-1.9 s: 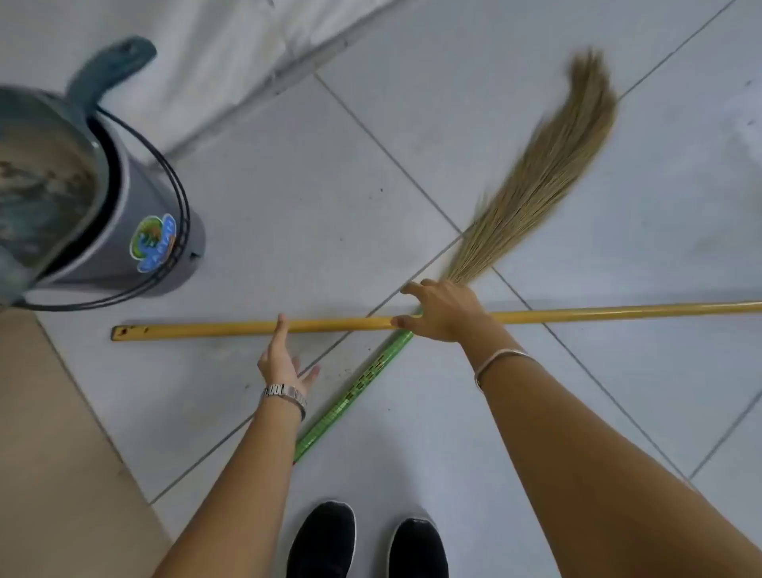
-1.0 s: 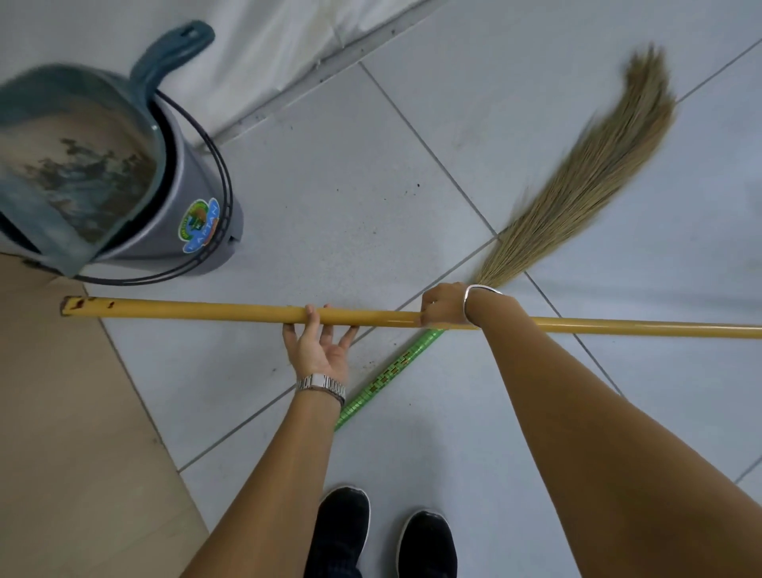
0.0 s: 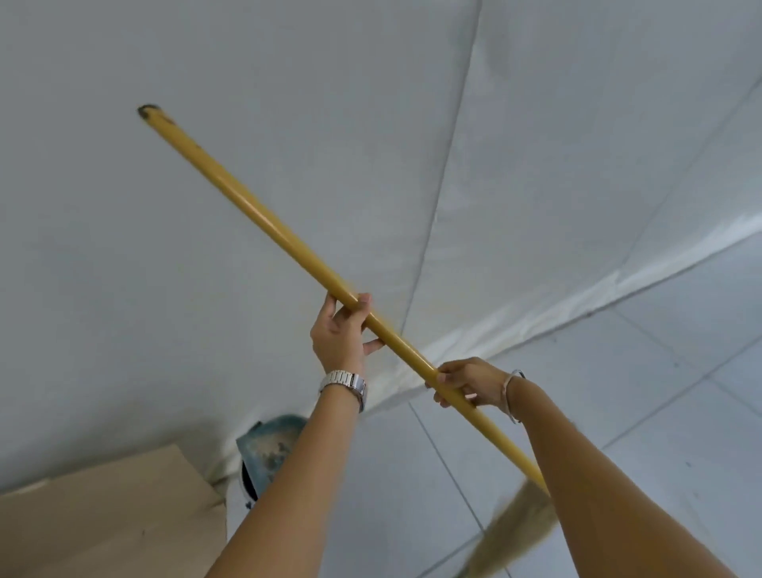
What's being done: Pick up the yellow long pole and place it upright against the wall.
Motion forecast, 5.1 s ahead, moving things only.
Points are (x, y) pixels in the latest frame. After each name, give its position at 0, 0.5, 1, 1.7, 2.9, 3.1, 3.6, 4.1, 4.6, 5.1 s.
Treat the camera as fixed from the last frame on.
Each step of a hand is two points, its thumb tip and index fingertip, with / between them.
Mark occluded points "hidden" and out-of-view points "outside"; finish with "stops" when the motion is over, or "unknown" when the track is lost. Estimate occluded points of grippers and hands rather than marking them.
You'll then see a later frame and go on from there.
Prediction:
yellow long pole with blue mop head: (476, 418) (585, 323) outside hidden hidden hidden hidden outside (48, 504) (48, 504)
left hand: (370, 297)/(338, 284) outside unknown
right hand: (440, 380)/(427, 386) (548, 246)/(517, 248) unknown

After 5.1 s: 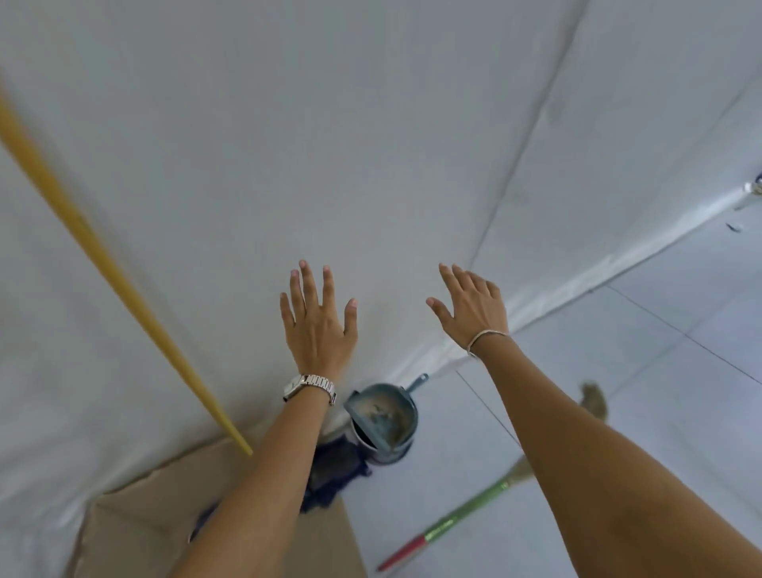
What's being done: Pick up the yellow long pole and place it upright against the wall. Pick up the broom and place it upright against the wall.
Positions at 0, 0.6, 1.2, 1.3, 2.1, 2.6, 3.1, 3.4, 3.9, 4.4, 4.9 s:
grass broom with green and red handle: (506, 480) (506, 480) (506, 480) (506, 480) (489, 472) (480, 453) (423, 436) (294, 457) (37, 526) (58, 529) (73, 517)
left hand: (351, 300)/(324, 266) (488, 432)/(458, 425) (433, 535)/(435, 555) (432, 534)/(435, 548) (413, 462)/(409, 461) (421, 365)/(417, 359) (418, 230)/(410, 215) (184, 173)/(161, 147) outside outside outside
right hand: (431, 296)/(446, 261) (508, 418)/(501, 390) (478, 520)/(470, 502) (474, 521)/(466, 505) (456, 476)/(448, 468) (450, 422)/(443, 414) (404, 370)/(397, 353) (236, 376)/(228, 350) outside (1, 501)/(1, 487) (32, 495)/(40, 471)

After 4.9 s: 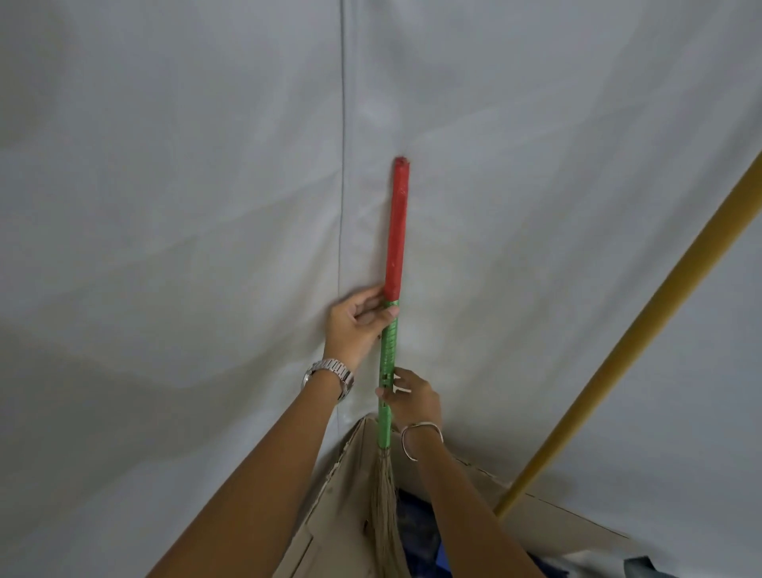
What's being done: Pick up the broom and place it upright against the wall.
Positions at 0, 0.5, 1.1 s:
left hand: (396, 314)/(386, 289) (387, 355)/(403, 308) (381, 351)/(392, 304)
right hand: (375, 390)/(386, 370) (400, 409)/(397, 367) (372, 413)/(389, 371)

